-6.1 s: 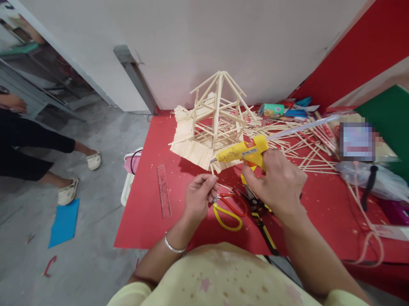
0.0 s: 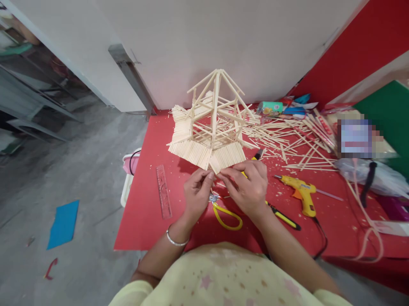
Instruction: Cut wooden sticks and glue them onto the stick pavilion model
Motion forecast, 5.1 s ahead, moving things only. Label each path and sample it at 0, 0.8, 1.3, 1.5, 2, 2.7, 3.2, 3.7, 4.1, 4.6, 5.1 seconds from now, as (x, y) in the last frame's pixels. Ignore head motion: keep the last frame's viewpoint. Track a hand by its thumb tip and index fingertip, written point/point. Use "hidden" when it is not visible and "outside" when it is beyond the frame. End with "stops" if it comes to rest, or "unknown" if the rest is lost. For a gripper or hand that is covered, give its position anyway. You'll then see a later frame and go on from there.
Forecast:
left hand: (213, 175)/(215, 177) (213, 174)/(215, 177) (213, 174)/(215, 177) (213, 174)/(216, 177) (213, 175)/(215, 177) (213, 178)/(213, 171) (217, 186)/(212, 167) (216, 185)/(211, 168) (215, 185)/(210, 168) stops
right hand: (223, 175)/(223, 171) (226, 175)/(217, 170) (226, 175)/(215, 171) (226, 175)/(216, 171) (222, 175)/(220, 167) (225, 177)/(219, 168) (227, 179)/(216, 167) (226, 178)/(215, 167) (225, 177)/(216, 167) (225, 176)/(217, 167) (222, 176)/(222, 175)

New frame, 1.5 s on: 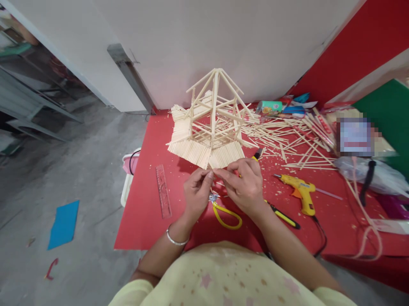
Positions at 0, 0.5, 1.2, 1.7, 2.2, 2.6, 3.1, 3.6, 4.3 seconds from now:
short wooden stick: (212, 169) (213, 170) (213, 168) (213, 168) (213, 168) (214, 168) (214, 168) (213, 169) (207, 177)
left hand: (212, 174)/(215, 176) (212, 174)/(214, 177) (212, 177)/(212, 170) (216, 185)/(211, 166) (216, 184)/(210, 167) (215, 184)/(210, 167) (215, 184)/(209, 167) (213, 182)/(211, 168) (206, 176)/(207, 186)
right hand: (225, 174)/(215, 170) (221, 175)/(220, 166) (224, 176)/(218, 167) (226, 178)/(215, 166) (225, 177)/(214, 167) (225, 176)/(215, 166) (225, 175)/(216, 166) (221, 175)/(221, 174) (237, 180)/(234, 173)

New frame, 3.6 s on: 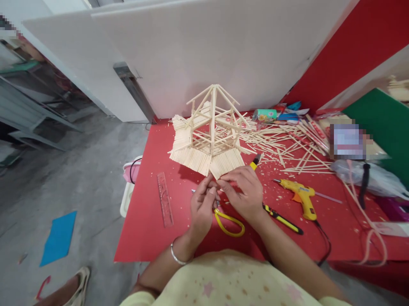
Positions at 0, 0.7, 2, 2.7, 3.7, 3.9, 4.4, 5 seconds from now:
scissors with red and yellow handles: (224, 214) (224, 214) (224, 214) (224, 214) (224, 214) (224, 214) (225, 213) (236, 214)
short wooden stick: (213, 176) (208, 184) (220, 198) (221, 198) (236, 205) (235, 201) (226, 199) (197, 193)
left hand: (214, 188)/(211, 174) (208, 182)/(208, 193) (217, 198)/(213, 196) (229, 202)/(224, 207) (242, 207)/(239, 209) (238, 202)/(235, 201) (228, 199)/(226, 199) (199, 194)/(199, 195)
right hand: (222, 181)/(222, 181) (237, 186)/(234, 179) (226, 203)/(223, 195) (230, 204)/(220, 198) (247, 209)/(240, 204) (264, 215)/(260, 207) (239, 220)/(236, 209) (234, 226)/(238, 198)

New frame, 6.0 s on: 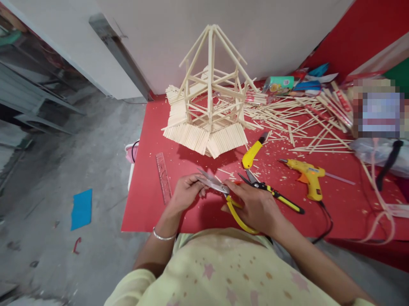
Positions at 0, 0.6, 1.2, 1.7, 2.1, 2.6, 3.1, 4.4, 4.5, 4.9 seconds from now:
scissors with red and yellow handles: (231, 196) (236, 193) (231, 192) (224, 193) (223, 193) (223, 193) (223, 193) (215, 193) stops
left hand: (209, 180)/(208, 187) (206, 177)/(205, 174) (200, 174)/(198, 172) (205, 174)/(202, 178) (206, 176)/(204, 178) (205, 178)/(202, 181) (205, 177)/(202, 179) (199, 175)/(198, 176) stops
right hand: (226, 204)/(225, 181) (232, 200)/(235, 181) (225, 199)/(228, 181) (218, 198)/(220, 181) (219, 198)/(219, 183) (219, 200)/(220, 184) (219, 199)/(220, 184) (212, 196)/(211, 181) stops

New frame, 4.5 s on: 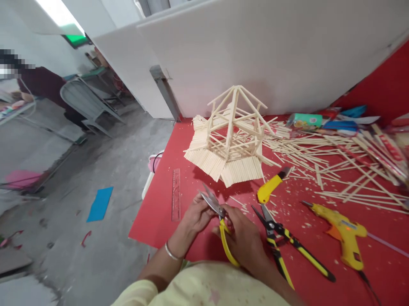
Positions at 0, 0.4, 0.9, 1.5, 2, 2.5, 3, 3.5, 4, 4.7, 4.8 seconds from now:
scissors with red and yellow handles: (224, 221) (225, 221) (225, 221) (225, 220) (225, 220) (234, 223) (233, 223) (234, 223) (236, 224) (232, 226) (232, 226)
short wooden stick: hidden hidden hidden hidden hidden hidden (216, 193) (228, 189) (228, 190) (221, 181) (221, 181)
left hand: (210, 200)/(208, 200) (210, 199)/(208, 200) (209, 199)/(208, 200) (209, 199)/(209, 200) (209, 199)/(209, 199) (223, 208)/(225, 209) (217, 190)/(213, 197) (231, 186)/(225, 192) (229, 185)/(227, 190) (219, 183)/(224, 191) (219, 183)/(223, 194)
right hand: (220, 225)/(221, 209) (221, 226)/(220, 209) (221, 226)/(220, 209) (221, 226)/(220, 209) (218, 225)/(219, 208) (232, 226)/(233, 209) (236, 228)/(236, 212) (239, 231)/(240, 222) (243, 229)/(239, 226) (229, 193)/(227, 187) (228, 192)/(226, 187)

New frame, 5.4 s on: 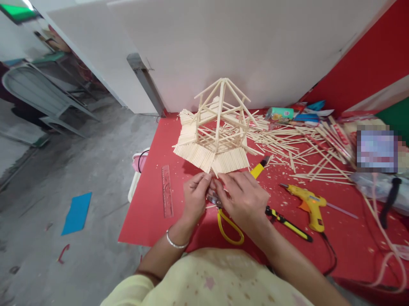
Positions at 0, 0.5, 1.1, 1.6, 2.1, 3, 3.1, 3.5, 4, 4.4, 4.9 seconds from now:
short wooden stick: (214, 173) (216, 174) (215, 174) (215, 173) (214, 172) (213, 173) (214, 174) (217, 181) (220, 195) (226, 200) (226, 196)
left hand: (211, 175)/(215, 182) (216, 176)/(216, 179) (221, 172)/(212, 180) (221, 172)/(213, 181) (220, 171)/(213, 182) (218, 177)/(213, 180) (218, 180)/(213, 182) (218, 190)/(213, 190) (222, 198)/(218, 197) (228, 195)/(224, 197) (229, 198)/(226, 196)
right hand: (220, 184)/(220, 176) (223, 183)/(220, 176) (223, 182)/(218, 178) (224, 182)/(218, 177) (223, 181)/(218, 176) (223, 182)/(219, 175) (223, 182)/(219, 175) (225, 182)/(221, 176) (226, 199)/(221, 191) (236, 215)/(228, 206) (268, 241)/(277, 214)

